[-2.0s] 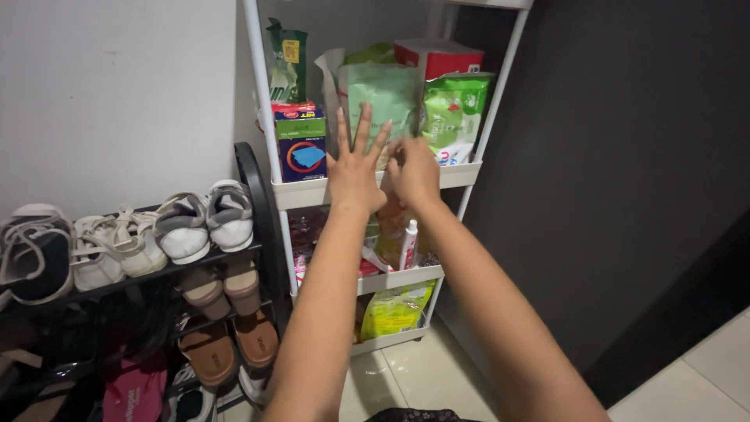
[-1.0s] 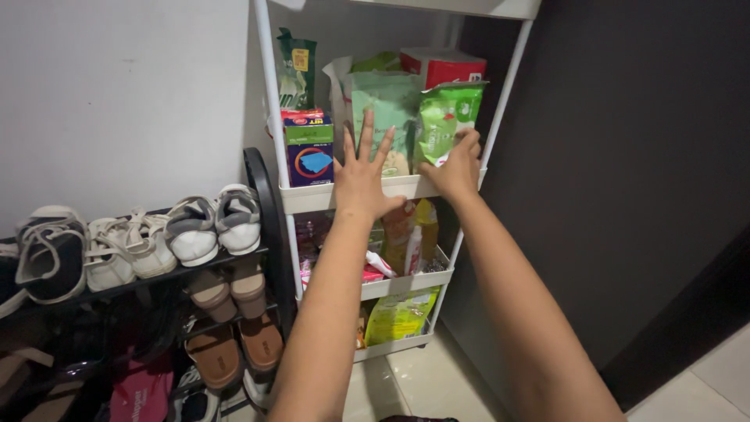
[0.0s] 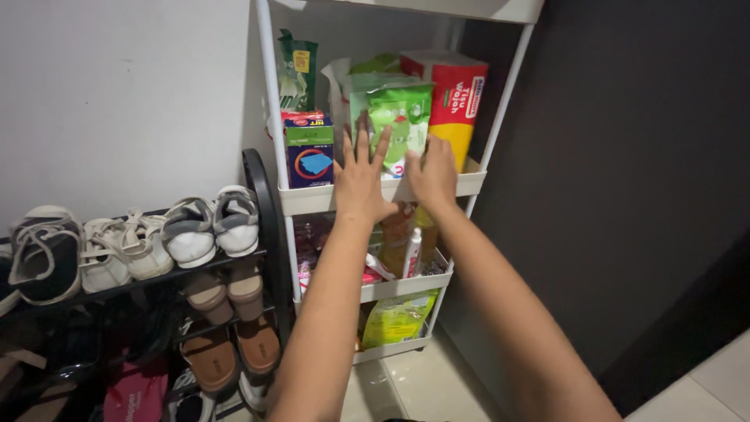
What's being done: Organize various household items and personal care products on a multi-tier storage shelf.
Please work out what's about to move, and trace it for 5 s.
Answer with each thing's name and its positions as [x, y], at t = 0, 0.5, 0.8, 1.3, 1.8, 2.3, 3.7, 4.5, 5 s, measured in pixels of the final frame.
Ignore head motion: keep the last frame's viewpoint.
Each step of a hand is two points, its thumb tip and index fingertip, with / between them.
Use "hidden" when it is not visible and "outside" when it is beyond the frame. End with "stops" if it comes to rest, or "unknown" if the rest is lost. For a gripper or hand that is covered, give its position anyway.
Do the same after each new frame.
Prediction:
green and white baby wipes pack: [398, 129] [424, 130] [450, 130] [470, 130] [464, 129] [450, 122] stops
mint green pouch: [362, 105] [362, 105] [362, 105] [362, 105] [362, 105] [389, 124] [462, 126] stops
white and pink Alfamart cotton pack: [350, 101] [350, 101] [350, 101] [350, 101] [350, 101] [350, 101] [350, 101] [377, 125] [362, 129]
left hand: [395, 212]/[385, 125] [399, 210]/[390, 128] [400, 209]/[390, 126] [402, 209]/[384, 124] [385, 199]/[366, 128] [402, 209]/[370, 124] [404, 207]/[386, 125] [375, 196]/[360, 126] [375, 193]/[373, 124]
right hand: [412, 153]/[428, 140] [457, 139]/[469, 122] [461, 154]/[489, 120] [437, 169]/[455, 98] [396, 147]/[427, 116] [416, 134]/[428, 129] [423, 166]/[463, 118] [376, 170]/[405, 127] [386, 167]/[395, 147]

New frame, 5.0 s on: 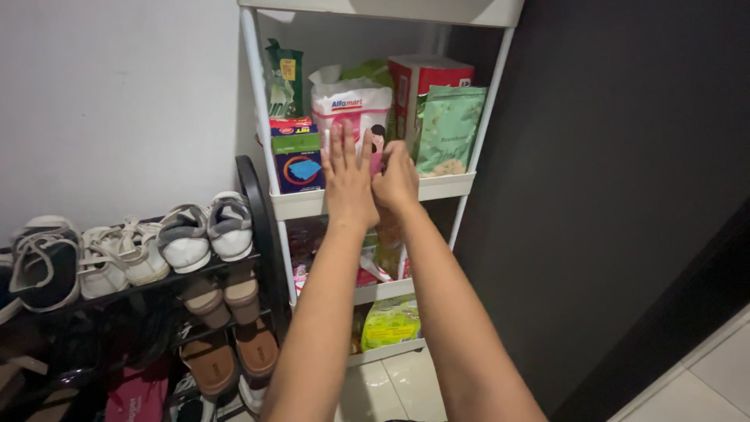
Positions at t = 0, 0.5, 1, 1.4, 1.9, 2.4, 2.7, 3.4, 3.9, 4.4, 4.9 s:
white and pink Alfamart cotton pack: [354, 132] [354, 131] [362, 128] [357, 126] [341, 130] stops
lime green refill bag: [370, 75] [370, 75] [370, 75] [370, 75] [370, 75] [370, 75] [361, 81] [379, 108] [370, 94] [382, 114] [376, 115]
left hand: [368, 196]/[364, 127] [369, 198]/[379, 134] [365, 182]/[335, 117] [367, 167]/[325, 117] [358, 168]/[362, 133] [382, 188]/[361, 134] [384, 199]/[360, 138] [361, 184]/[361, 137] [386, 203]/[361, 138] [378, 196]/[354, 136] [388, 206]/[365, 149]
right hand: [380, 171]/[389, 150] [380, 163]/[394, 137] [373, 172]/[398, 125] [369, 166]/[382, 137] [370, 163]/[373, 138] [377, 122]/[364, 142] [374, 128]/[371, 145] [378, 157]/[389, 133] [387, 149]/[392, 137] [395, 166]/[400, 152] [398, 162]/[380, 123]

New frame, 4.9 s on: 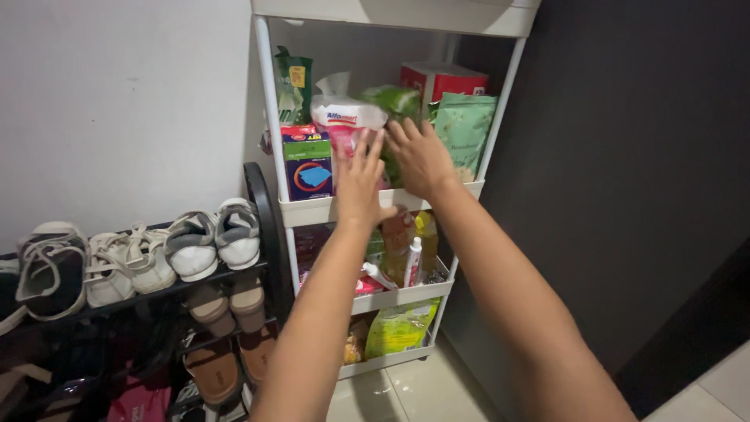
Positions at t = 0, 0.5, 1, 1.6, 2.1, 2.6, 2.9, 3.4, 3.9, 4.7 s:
lime green refill bag: [397, 123] [395, 132] [399, 131] [408, 119] [426, 107] [410, 114] [407, 121] [398, 122] [404, 113] [406, 120]
left hand: [397, 211]/[375, 155] [388, 220]/[375, 147] [389, 219]/[376, 145] [388, 221]/[375, 147] [392, 216]/[367, 166] [384, 206]/[370, 159] [385, 204]/[366, 163] [394, 219]/[368, 161] [376, 204]/[364, 160] [370, 192]/[366, 148]
right hand: [408, 168]/[390, 129] [406, 140]/[401, 112] [408, 135]/[406, 119] [430, 95]/[439, 89] [472, 85]/[474, 70] [377, 149]/[406, 74] [388, 162]/[393, 96] [383, 166]/[394, 93] [379, 167]/[376, 149] [374, 134]/[393, 124]

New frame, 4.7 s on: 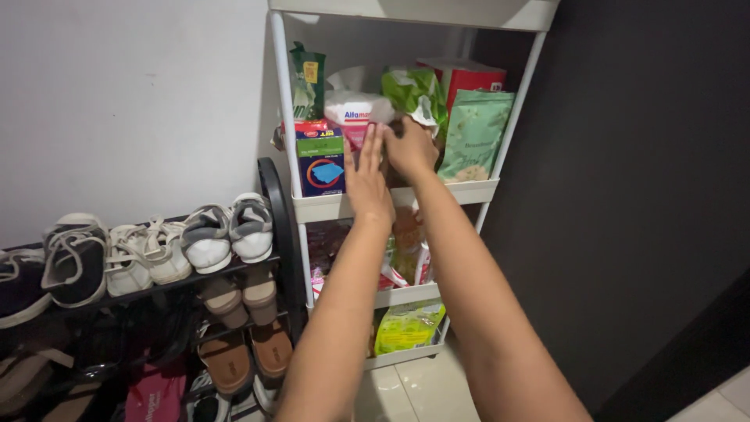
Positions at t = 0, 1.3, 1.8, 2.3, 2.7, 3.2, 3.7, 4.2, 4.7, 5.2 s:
white and pink Alfamart cotton pack: [359, 135] [364, 130] [363, 131] [367, 121] [387, 135] [398, 130] [398, 132] [398, 129] [392, 134] [388, 130]
lime green refill bag: [417, 113] [410, 119] [399, 98] [412, 80] stops
left hand: [380, 185]/[377, 141] [410, 209]/[391, 136] [398, 215]/[383, 150] [374, 179]/[386, 133] [382, 183]/[402, 136] [396, 210]/[396, 136] [409, 212]/[398, 131] [397, 205]/[396, 134] [405, 196]/[399, 140] [349, 133]/[350, 111]
right hand: [385, 127]/[404, 117] [440, 138]/[465, 130] [394, 131]/[378, 137] [397, 136]/[405, 142] [409, 148]/[416, 144] [412, 153]/[415, 136] [422, 173]/[437, 167] [423, 164]/[417, 131] [412, 168]/[411, 170] [409, 168]/[404, 170]

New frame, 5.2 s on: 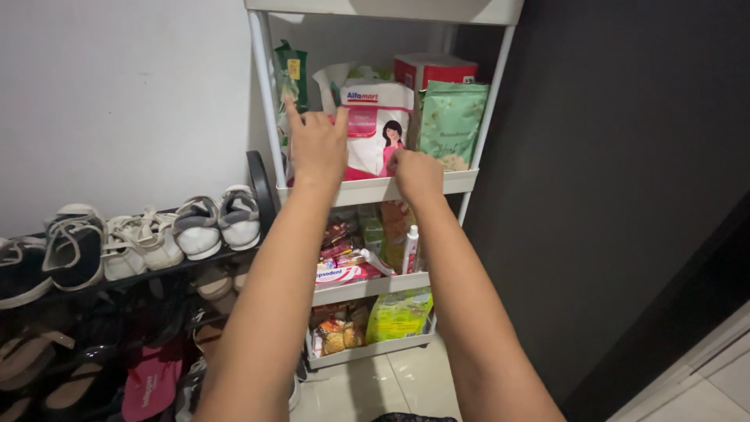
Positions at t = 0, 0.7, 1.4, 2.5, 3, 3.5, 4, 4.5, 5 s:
green and white baby wipes pack: [437, 124] [437, 124] [437, 124] [437, 124] [437, 124] [437, 124] [450, 120] stops
mint green pouch: [451, 125] [451, 125] [451, 125] [384, 127] [376, 127] [384, 123] stops
left hand: [335, 131]/[336, 110] [379, 165]/[397, 140] [388, 167]/[387, 116] [390, 161]/[378, 112] [392, 180]/[400, 136] [402, 173]/[399, 131] [400, 198]/[409, 141] [402, 196]/[405, 164] [401, 198]/[393, 169]
right hand: [397, 166]/[393, 168] [396, 164]/[399, 161] [408, 150]/[432, 134] [388, 177]/[392, 172] [389, 180]/[402, 157] [296, 154]/[317, 105] [416, 132]/[457, 98] [413, 166]/[468, 115] [410, 165]/[453, 128]

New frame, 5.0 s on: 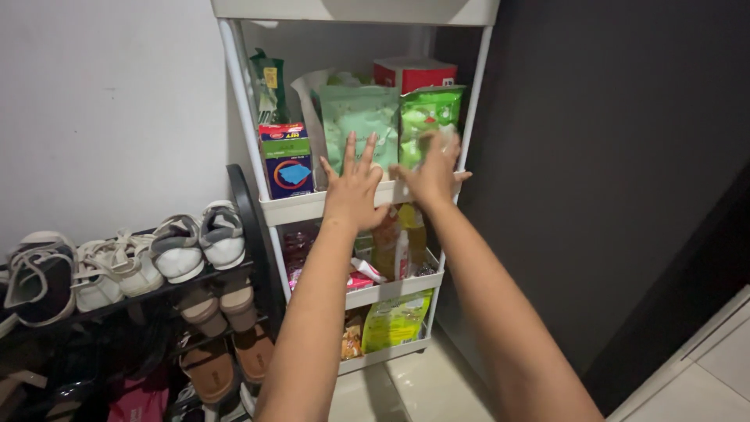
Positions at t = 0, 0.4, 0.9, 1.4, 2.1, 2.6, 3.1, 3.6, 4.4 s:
green and white baby wipes pack: [429, 127] [430, 118] [345, 126] [374, 119] [408, 99] [418, 133] [438, 130] [422, 133] [423, 135]
mint green pouch: [360, 132] [360, 132] [360, 132] [360, 132] [360, 132] [360, 132] [363, 132] [354, 134] [334, 136]
left hand: [382, 207]/[372, 178] [394, 189]/[376, 153] [355, 148]/[340, 132] [361, 147]/[343, 129] [361, 162]/[342, 134] [368, 167]/[354, 138] [373, 176]/[361, 172] [368, 181]/[362, 177] [359, 193]/[365, 182]
right hand: [389, 173]/[429, 134] [390, 152]/[458, 111] [373, 165]/[419, 113] [415, 125]/[436, 102] [418, 122]/[422, 106] [427, 153]/[443, 118] [410, 157]/[453, 114] [382, 165]/[410, 121] [374, 174]/[371, 154]

